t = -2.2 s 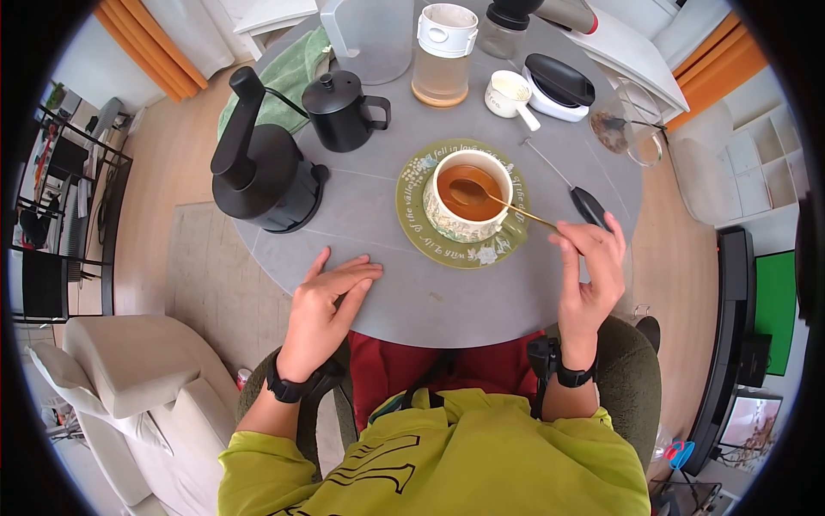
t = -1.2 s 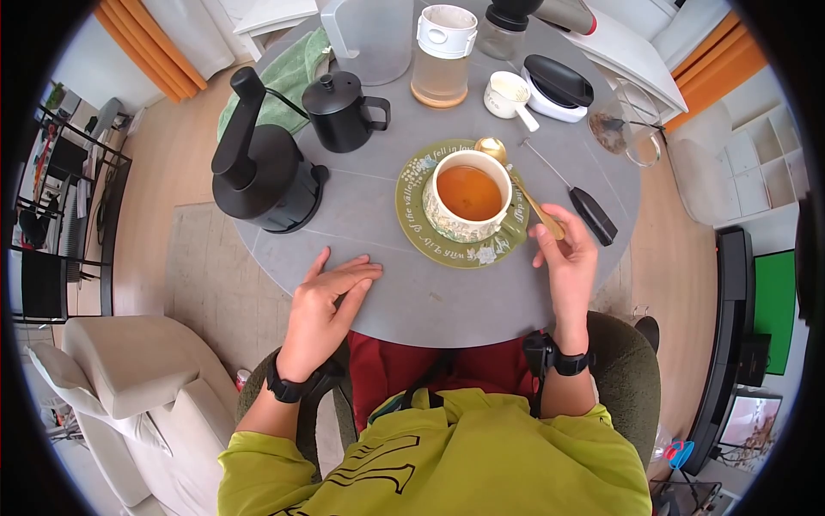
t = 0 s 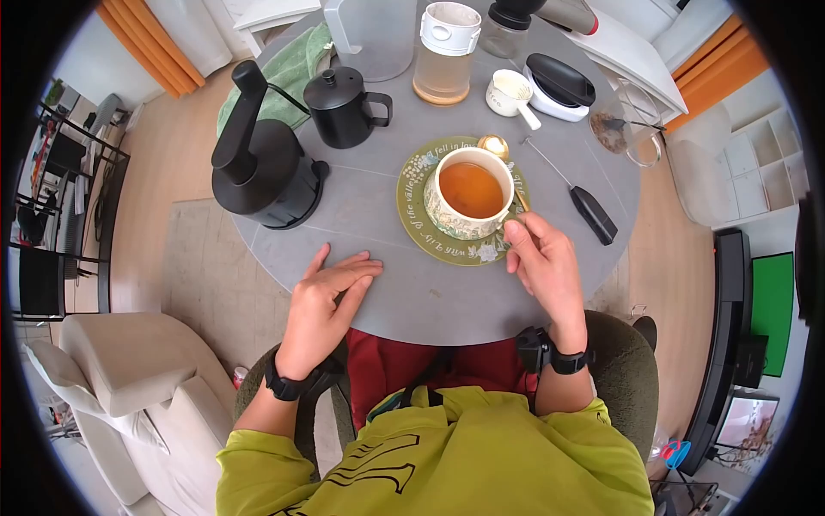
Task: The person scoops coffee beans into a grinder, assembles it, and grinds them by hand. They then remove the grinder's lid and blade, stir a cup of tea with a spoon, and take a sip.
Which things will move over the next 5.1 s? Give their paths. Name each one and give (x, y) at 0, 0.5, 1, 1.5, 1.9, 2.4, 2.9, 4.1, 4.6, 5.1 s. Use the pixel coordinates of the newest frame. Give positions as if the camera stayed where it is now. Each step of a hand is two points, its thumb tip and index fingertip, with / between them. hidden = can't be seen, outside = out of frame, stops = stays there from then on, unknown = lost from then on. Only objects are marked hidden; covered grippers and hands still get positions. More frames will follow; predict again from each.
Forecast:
floral teacup with green handle: (469, 193) (466, 197) (464, 275) (468, 296) (475, 297) (489, 297) (491, 293) (482, 288) (507, 178) (476, 188)
right hand: (506, 224)/(503, 237) (523, 218)/(509, 235) (568, 282)/(539, 294) (563, 321)/(546, 316) (590, 314)/(552, 311) (608, 319)/(562, 310) (626, 319)/(568, 308) (615, 309)/(562, 302) (599, 216)/(568, 241) (540, 213)/(517, 236)

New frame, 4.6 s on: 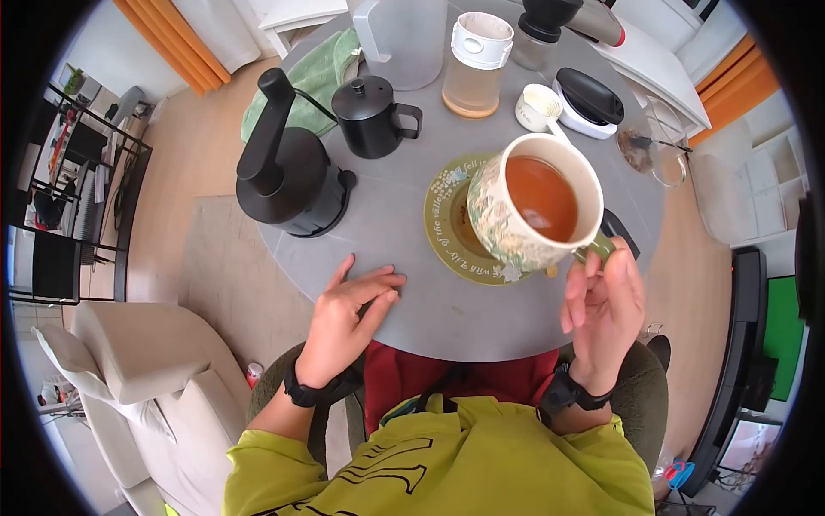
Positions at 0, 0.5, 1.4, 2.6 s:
floral teacup with green handle: (536, 203) (503, 210) (497, 214) (498, 219)
right hand: (625, 248)/(592, 270) (567, 238)/(542, 259) (549, 248)/(528, 263) (565, 254)/(568, 236)

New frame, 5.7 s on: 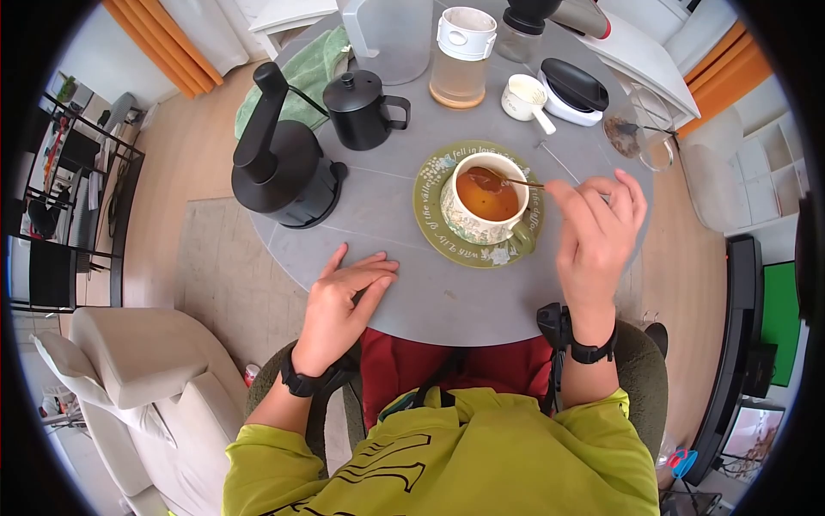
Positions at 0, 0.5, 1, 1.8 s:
long gold spoon: (513, 181) (510, 207) (526, 194) (521, 213)
right hand: (565, 209)/(556, 187) (564, 227)/(550, 203) (587, 218)/(575, 198) (580, 228)/(569, 204)

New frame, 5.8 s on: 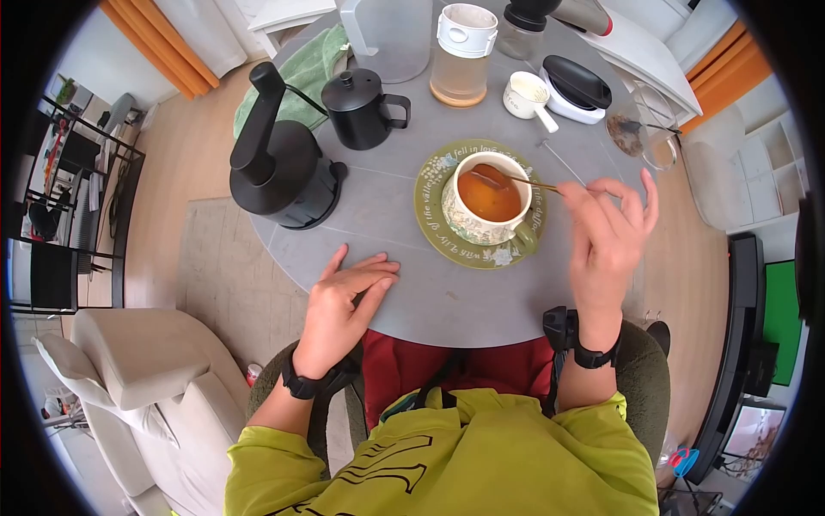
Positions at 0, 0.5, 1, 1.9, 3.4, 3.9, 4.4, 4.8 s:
long gold spoon: (521, 179) (508, 200) (527, 212) (538, 204) (537, 191) stops
floral teacup with green handle: (487, 199) (487, 199) (487, 199) (487, 199) (487, 199) (487, 199) (487, 201) (462, 275)
right hand: (575, 209)/(567, 189) (565, 221)/(555, 201) (588, 225)/(578, 203) (593, 238)/(590, 218) (575, 227)/(583, 214) (517, 235)/(514, 251) (540, 230)/(527, 258) (570, 301)/(544, 313)

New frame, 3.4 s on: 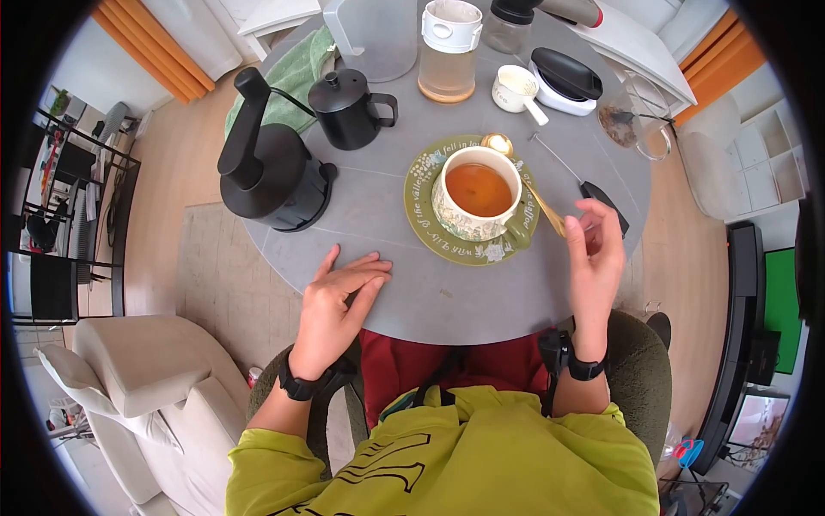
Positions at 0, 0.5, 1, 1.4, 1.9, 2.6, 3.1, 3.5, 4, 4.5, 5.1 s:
floral teacup with green handle: (477, 193) (476, 194) (475, 197) (452, 273) (435, 335) (480, 302) (484, 294) (495, 290) (484, 296) (498, 297) (489, 305)
right hand: (567, 220)/(575, 206) (508, 230)/(506, 246) (531, 224)/(519, 253) (561, 296)/(536, 308) (551, 405)/(533, 356) (599, 361)/(564, 332) (593, 340)/(582, 319) (613, 339)/(572, 328) (637, 340)/(573, 321) (605, 341)/(572, 329) (583, 363)/(567, 334)

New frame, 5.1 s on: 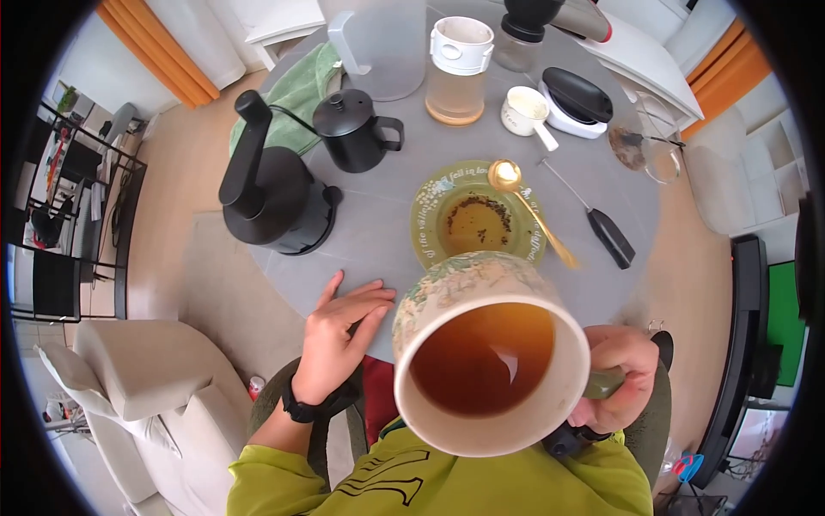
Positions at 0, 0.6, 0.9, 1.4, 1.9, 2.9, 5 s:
long gold spoon: (532, 213) (532, 213) (532, 213) (532, 213) (532, 213) (532, 213) (511, 242)
floral teacup with green handle: (491, 353) (502, 340) (524, 235) (487, 220) (482, 221) stops
right hand: (580, 410)/(567, 377) (637, 386)/(581, 359) (624, 285)/(587, 299) (557, 250)/(535, 271) (547, 250)/(525, 271) (563, 258)/(578, 243) (546, 249)/(541, 239)

